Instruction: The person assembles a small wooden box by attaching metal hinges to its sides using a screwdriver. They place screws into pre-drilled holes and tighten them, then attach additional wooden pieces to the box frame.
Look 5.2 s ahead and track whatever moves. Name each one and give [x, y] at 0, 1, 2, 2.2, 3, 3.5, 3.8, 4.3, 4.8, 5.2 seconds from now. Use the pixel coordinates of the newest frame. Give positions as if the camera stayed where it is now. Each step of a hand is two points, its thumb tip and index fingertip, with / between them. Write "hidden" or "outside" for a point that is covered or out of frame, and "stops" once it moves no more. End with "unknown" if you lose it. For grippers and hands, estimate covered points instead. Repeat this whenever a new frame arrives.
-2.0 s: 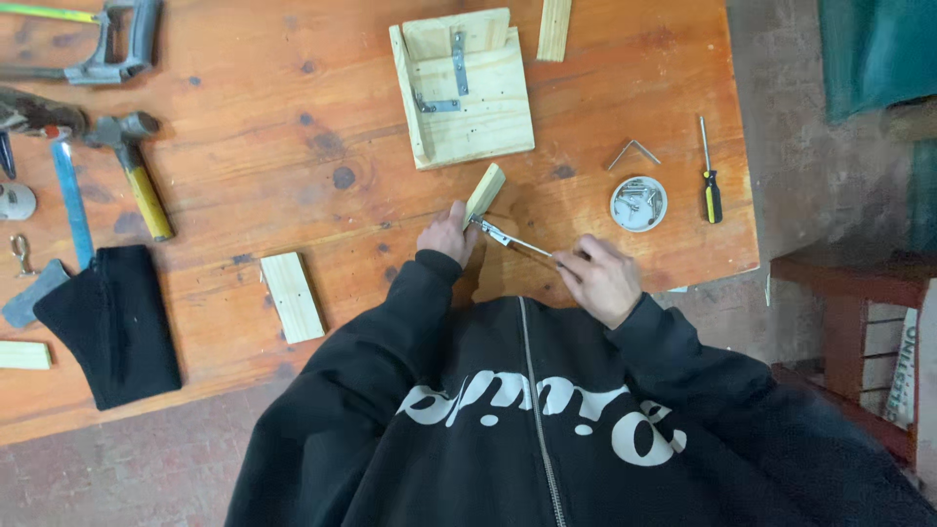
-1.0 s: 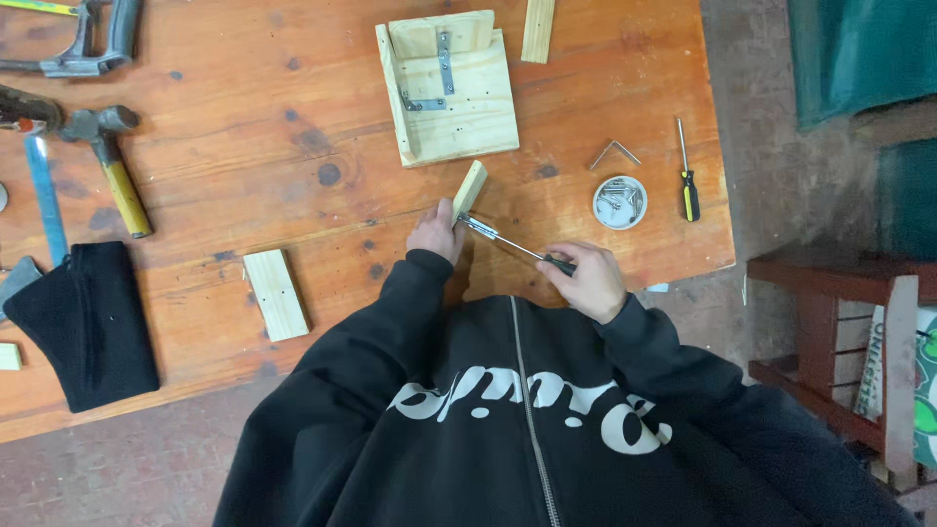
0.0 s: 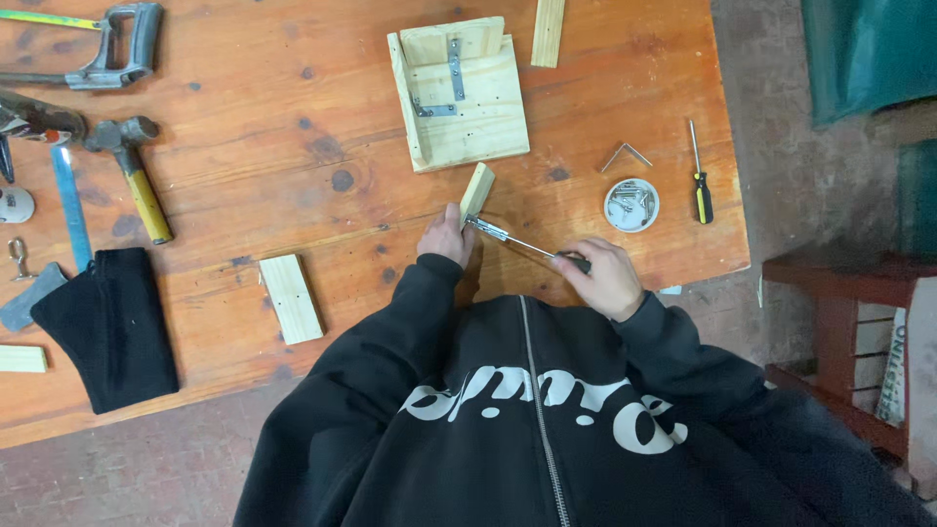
longer wooden block: [476, 195] [474, 195] [474, 195] [472, 196] [511, 194] [551, 190] [564, 188] [578, 184] [559, 181] [535, 189]
metal angle bracket: [488, 228] [487, 229] [488, 228] [487, 227] [532, 222] [566, 212] [570, 210] [576, 208] [582, 206] [559, 212]
green and black screwdriver: [553, 255] [551, 256] [550, 259] [552, 251] [600, 193] [603, 183] [603, 183] [603, 183] [603, 183] [605, 191]
left hand: [471, 231]/[458, 221] [470, 231]/[457, 222] [472, 230]/[457, 219] [470, 230]/[455, 215] [511, 228]/[496, 223] [548, 224]/[536, 220] [559, 224]/[551, 212] [570, 217]/[563, 212] [565, 209]/[549, 209] [545, 216]/[527, 217]
right hand: [556, 258]/[560, 251] [565, 254]/[561, 251] [561, 256]/[562, 264] [555, 258]/[560, 244] [601, 212]/[603, 202] [584, 204]/[584, 204] [574, 212]/[575, 208] [594, 213]/[596, 208] [640, 205]/[643, 201] [588, 239]/[590, 204]

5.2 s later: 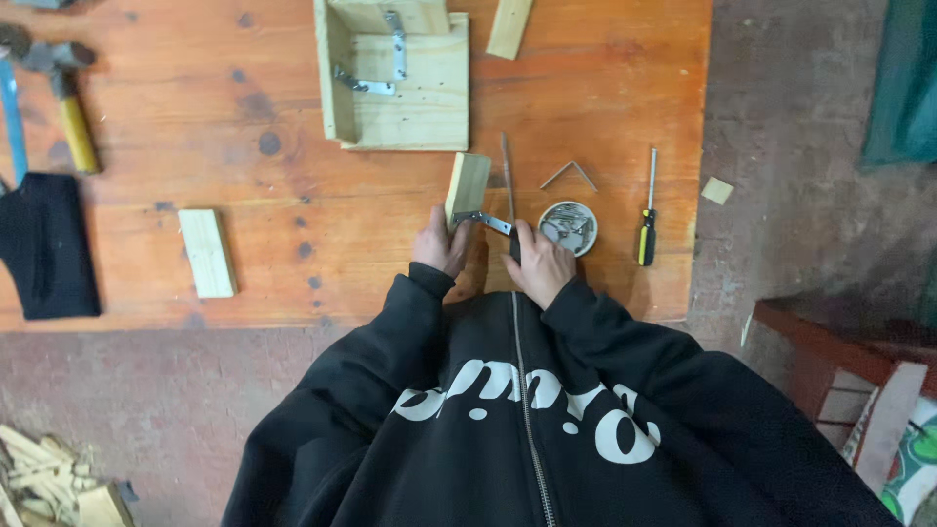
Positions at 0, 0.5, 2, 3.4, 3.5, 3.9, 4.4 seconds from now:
longer wooden block: [466, 192] [438, 205] [443, 202] stops
metal angle bracket: [488, 221] [456, 241] stops
green and black screwdriver: [512, 217] [518, 244] [479, 288] [497, 292] stops
left hand: [470, 223]/[453, 219] [434, 240]/[419, 226] stops
right hand: [507, 257]/[517, 220] [549, 274]/[543, 245] [508, 291]/[506, 278] [519, 282]/[514, 287] [516, 289]/[516, 275] [524, 287]/[525, 299] [521, 286]/[519, 289]

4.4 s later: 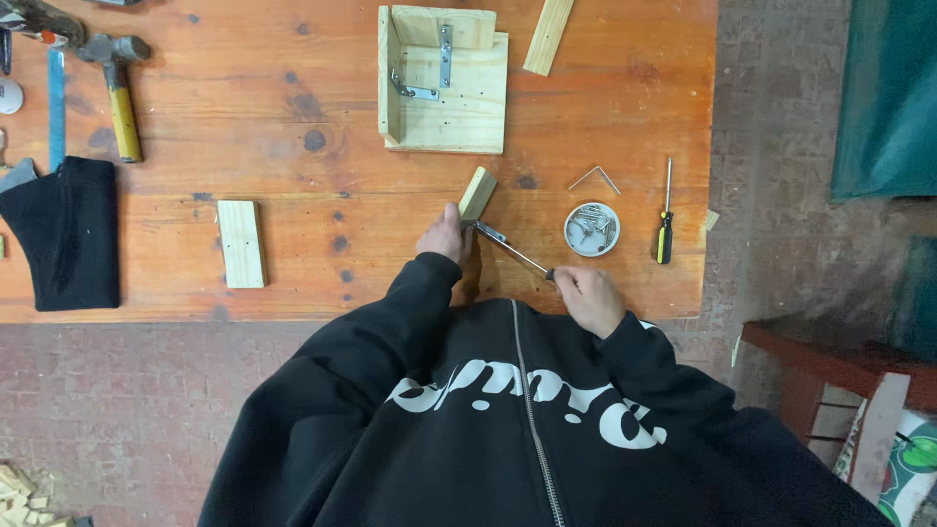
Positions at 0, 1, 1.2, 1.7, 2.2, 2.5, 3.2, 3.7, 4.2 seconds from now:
right hand: [555, 274]/[552, 278] [559, 272]/[555, 273] [556, 275]/[558, 260] [551, 279]/[554, 267] [558, 274]/[554, 279] [554, 278]/[557, 263] [554, 280]/[558, 266] [551, 282]/[558, 267] [546, 288]/[551, 276]

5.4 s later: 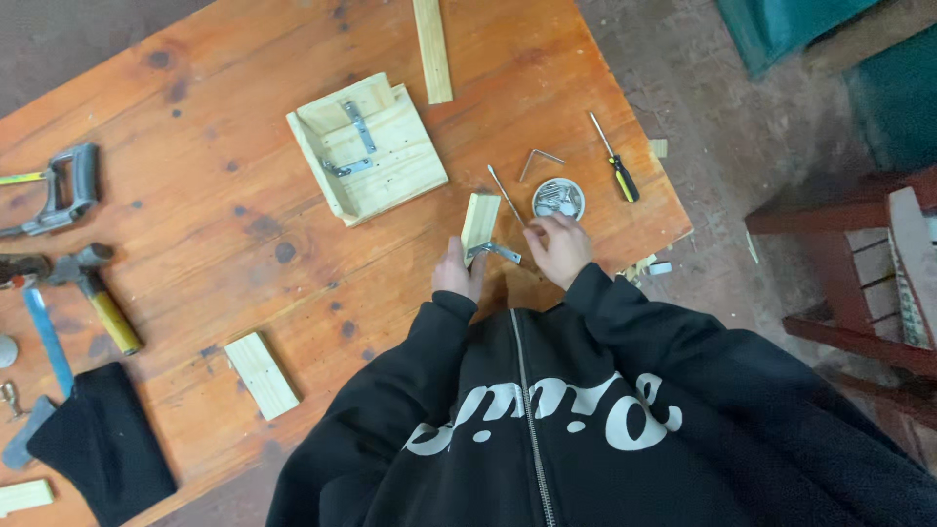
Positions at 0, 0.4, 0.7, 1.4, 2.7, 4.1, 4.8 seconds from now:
longer wooden block: [479, 225] [501, 210] [482, 211] [483, 217] [468, 221] [470, 247] [331, 331]
metal angle bracket: [498, 250] [509, 231] [511, 228] [514, 223] [544, 159] [527, 166] [527, 166]
left hand: [485, 257]/[466, 248] [509, 239]/[489, 230] [499, 235]/[478, 237] [505, 233]/[484, 239] [531, 183]/[526, 179] [499, 281]/[452, 260] [337, 365]/[291, 366]
right hand: [526, 230]/[531, 226] [518, 228]/[518, 226] [547, 204]/[549, 206] [532, 221]/[526, 212] [569, 162]/[562, 153] [468, 223]/[457, 196] [333, 330]/[337, 313]

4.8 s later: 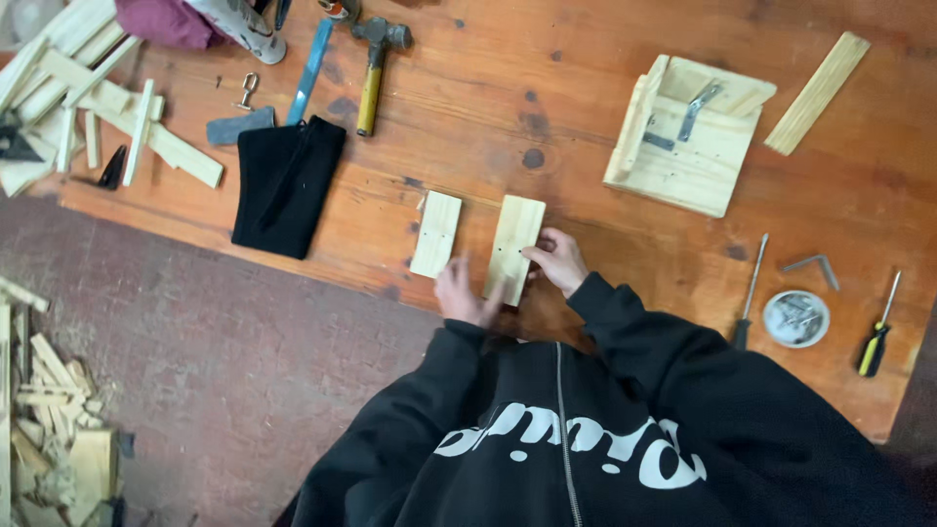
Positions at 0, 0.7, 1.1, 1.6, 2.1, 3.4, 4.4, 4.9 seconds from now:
longer wooden block: [514, 249] [448, 240] stops
green and black screwdriver: [750, 297] [750, 297] [750, 297] [750, 297] [750, 297] [767, 274] [717, 247] [712, 250]
shorter wooden block: [435, 234] [414, 229] [407, 222] [412, 231] stops
partly assembled wooden box: [688, 135] [688, 135] [688, 135] [688, 135] [655, 118] [634, 242] [625, 248] [622, 244]
left hand: [503, 281]/[468, 254] [431, 257]/[393, 224] [437, 245]/[412, 213] [596, 266]/[601, 243] [686, 188]/[675, 153] [634, 287]/[634, 257] [627, 274]/[623, 268] [630, 297]/[624, 269]
right hand: [518, 250]/[526, 238] [459, 239]/[475, 230] [475, 241]/[478, 233] [632, 235]/[631, 232] [716, 265]/[720, 257] [786, 289]/[831, 278] [713, 239]/[739, 240] [709, 241]/[740, 243]

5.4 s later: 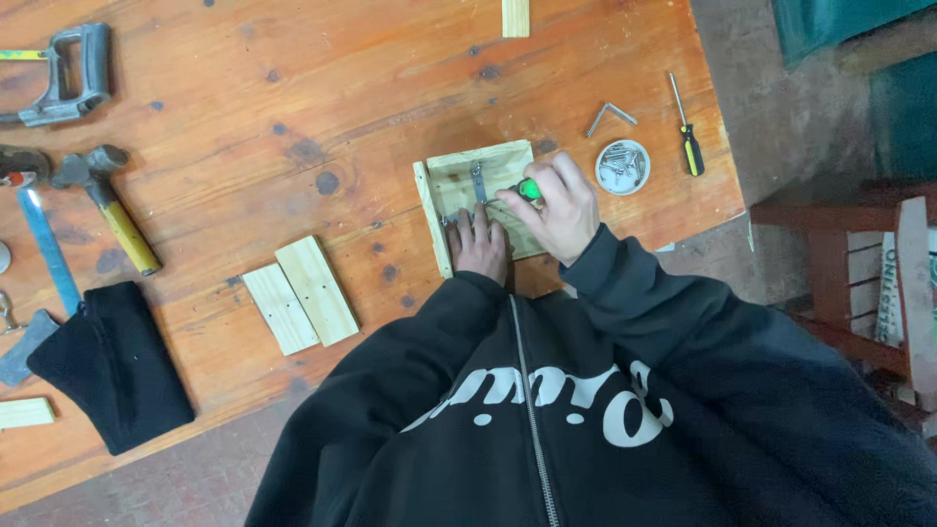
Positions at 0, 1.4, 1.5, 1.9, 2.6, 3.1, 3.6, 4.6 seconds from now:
right hand: [500, 190]/[526, 177] [501, 203]/[498, 180] [505, 216]/[491, 195] [511, 198]/[506, 175] [507, 208]/[508, 195] [506, 211]/[507, 199] [509, 202]/[512, 186] [514, 198]/[496, 182]

